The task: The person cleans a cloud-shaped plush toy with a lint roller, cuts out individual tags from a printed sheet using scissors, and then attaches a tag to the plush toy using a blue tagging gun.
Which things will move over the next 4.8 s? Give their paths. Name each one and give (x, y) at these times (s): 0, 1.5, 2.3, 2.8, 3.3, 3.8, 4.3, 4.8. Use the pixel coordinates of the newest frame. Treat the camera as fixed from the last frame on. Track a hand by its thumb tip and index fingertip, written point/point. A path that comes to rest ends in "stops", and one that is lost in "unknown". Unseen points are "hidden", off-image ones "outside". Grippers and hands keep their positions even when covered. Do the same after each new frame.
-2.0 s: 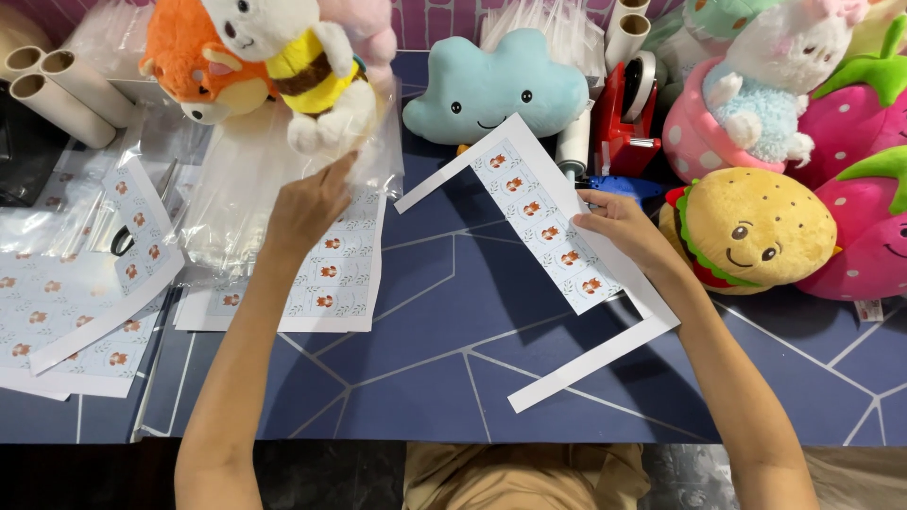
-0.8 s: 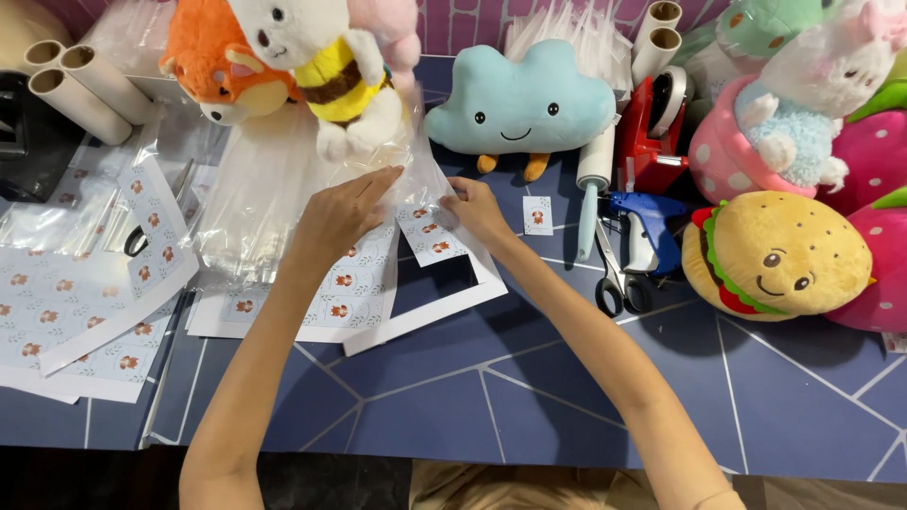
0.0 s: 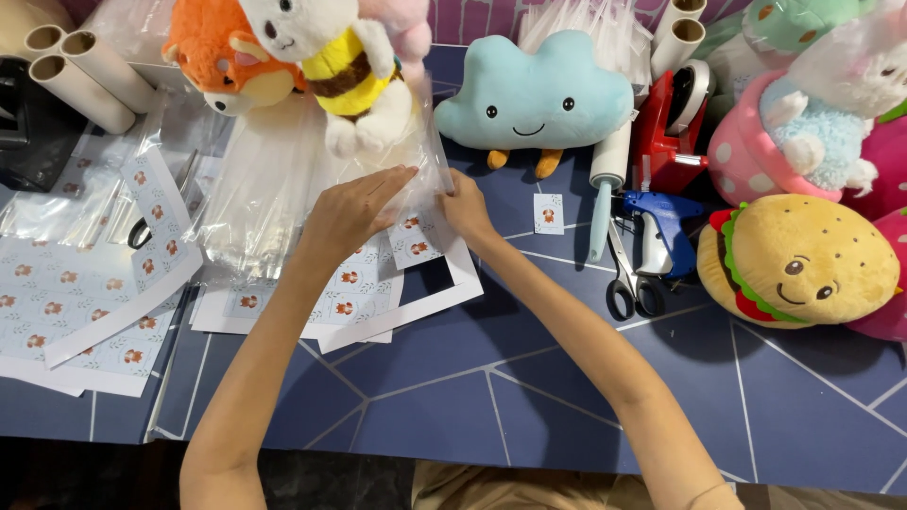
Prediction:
stack of clear plastic bags: (377, 177) (380, 176) (391, 190) stops
small printed paper tag: (548, 214) (548, 214) (548, 214) (547, 212) (544, 210) (547, 183) (556, 149) (593, 97)
blue tagging gun: (662, 229) (662, 229) (676, 213) (678, 211) (675, 207) (744, 150) (695, 160) (706, 138)
left hand: (390, 215)/(414, 177) (455, 204)/(460, 191) (545, 217)/(538, 196) (550, 226)/(553, 188) (554, 228)/(558, 180) (559, 183)/(538, 142) (565, 143)/(560, 144) (601, 85)/(598, 92)
right hand: (437, 192)/(433, 173) (578, 224)/(576, 209) (670, 227)/(675, 221) (643, 244)/(674, 237) (652, 234)/(689, 211) (724, 177)/(769, 143) (678, 168)/(670, 169) (682, 154)/(649, 124)

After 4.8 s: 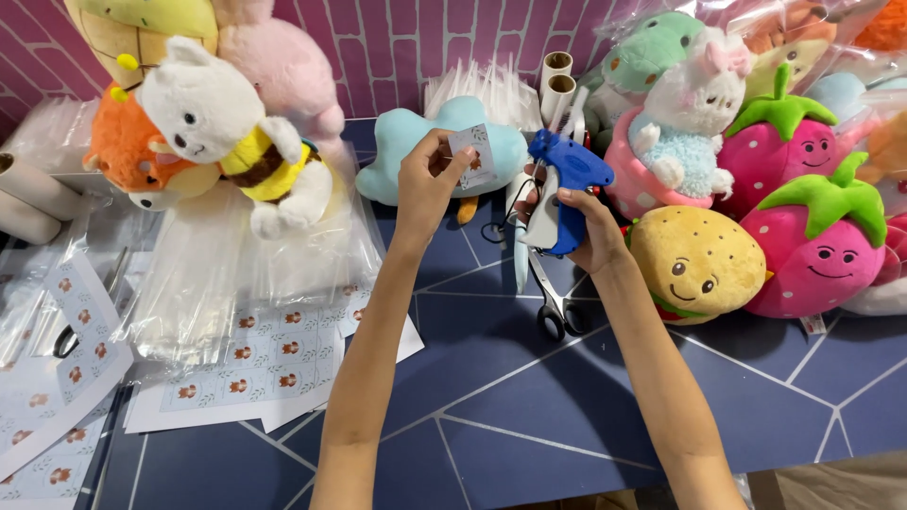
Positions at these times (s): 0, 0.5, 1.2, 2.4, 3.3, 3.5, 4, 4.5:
small printed paper tag: (472, 154) (461, 154) (479, 164) (486, 168) stops
blue tagging gun: (570, 176) (559, 180) (560, 183) (556, 186) (554, 185) (555, 185) (550, 186) (547, 188)
right hand: (557, 191)/(530, 169) (524, 206)/(534, 178) (539, 194)/(522, 194) (530, 196)/(518, 200) (532, 193)/(514, 201) (531, 194)/(515, 201) (521, 193)/(510, 204) (516, 191)/(507, 206)

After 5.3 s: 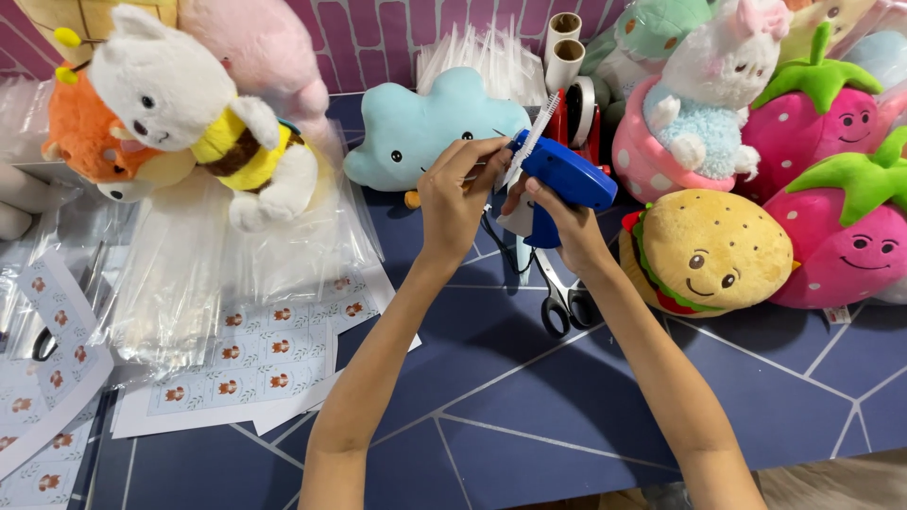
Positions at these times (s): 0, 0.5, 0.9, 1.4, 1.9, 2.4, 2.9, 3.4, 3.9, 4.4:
small printed paper tag: (503, 164) (505, 162) (498, 162) (562, 130) (578, 129) (578, 126) (578, 130) (613, 124) (570, 141) (536, 154)
blue tagging gun: (561, 178) (559, 176) (556, 177) (616, 146) (630, 141) (630, 140) (632, 144) (676, 138) (632, 156) (589, 177)
light blue cloud plush toy: (437, 129) (437, 129) (437, 129) (437, 129) (443, 135) (439, 134) (441, 156) (451, 159) (449, 210) (442, 204)
left hand: (506, 150)/(508, 139) (503, 146)/(508, 136) (496, 142)/(502, 138) (437, 124)/(443, 117) (453, 139)/(434, 105) (478, 107)/(434, 67) (481, 143)/(445, 104) (481, 132)/(439, 64) (490, 196)/(482, 158) (479, 177)/(474, 165)
right hand: (524, 175)/(514, 186) (526, 169)/(515, 177) (528, 168)/(512, 180) (590, 135)/(572, 149) (601, 134)/(586, 146) (601, 138)/(588, 144) (599, 142)/(588, 147) (642, 131)/(622, 147) (586, 165)/(580, 175) (545, 191)/(545, 194)

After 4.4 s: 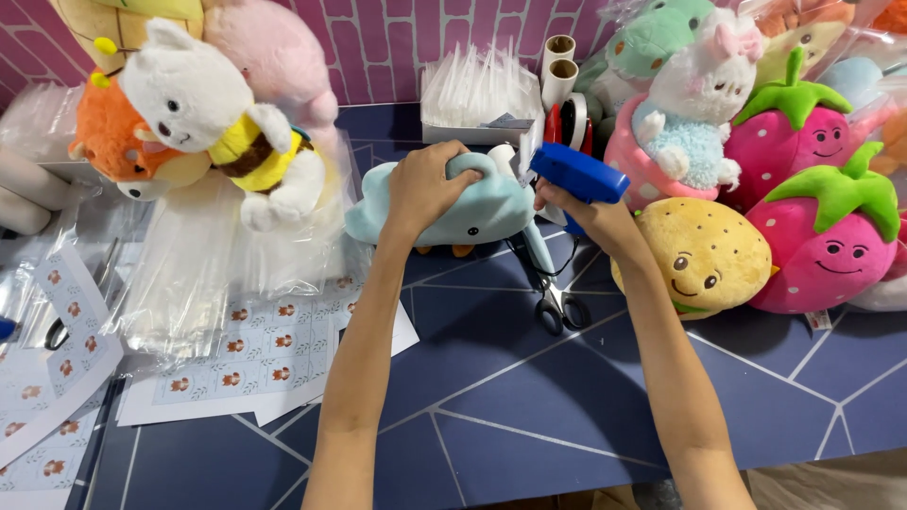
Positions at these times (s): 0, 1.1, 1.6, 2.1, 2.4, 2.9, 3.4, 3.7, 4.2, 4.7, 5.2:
small printed paper tag: (529, 156) (523, 186) (522, 185) (517, 180) (516, 179) (518, 176) (518, 174) (517, 176) (517, 171) stops
blue tagging gun: (577, 177) (523, 223) (523, 223) (515, 223) (511, 224) (515, 220) (510, 218) (508, 219) (506, 215) (507, 209) (508, 207)
left hand: (477, 179)/(473, 168) (482, 177)/(478, 164) (481, 176)/(479, 166) (482, 180)/(480, 169) (485, 180)/(481, 171) (488, 188)/(488, 181) (485, 182)/(491, 165) (477, 183)/(490, 166) (481, 179)/(493, 161) (481, 171)/(489, 156) (481, 170)/(489, 154)
right hand: (537, 190)/(537, 193) (510, 223)/(524, 205) (514, 220)/(524, 204) (513, 223)/(523, 206) (513, 225)/(520, 207) (515, 222)/(521, 204) (510, 214)/(519, 202) (509, 210)/(516, 203) (512, 204)/(518, 201) (515, 200)/(520, 192) (515, 195)/(523, 193)

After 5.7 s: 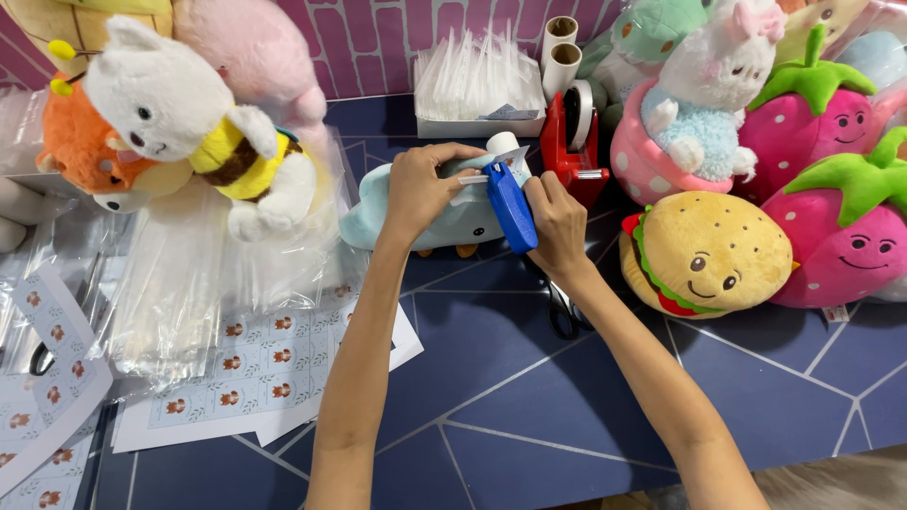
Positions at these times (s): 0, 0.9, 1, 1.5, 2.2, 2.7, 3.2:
blue tagging gun: (510, 207) (510, 208) (509, 208) (507, 213) (511, 214) (517, 214) (530, 199)
left hand: (480, 173)/(486, 153) (482, 170)/(485, 149) (482, 165)/(485, 152) (495, 159)/(487, 162) stops
right hand: (518, 198)/(526, 201) (514, 212)/(521, 196) (512, 212)/(522, 198) (517, 211)/(524, 196) (519, 221)/(523, 199) (520, 227)/(525, 200) (508, 206)/(526, 225)

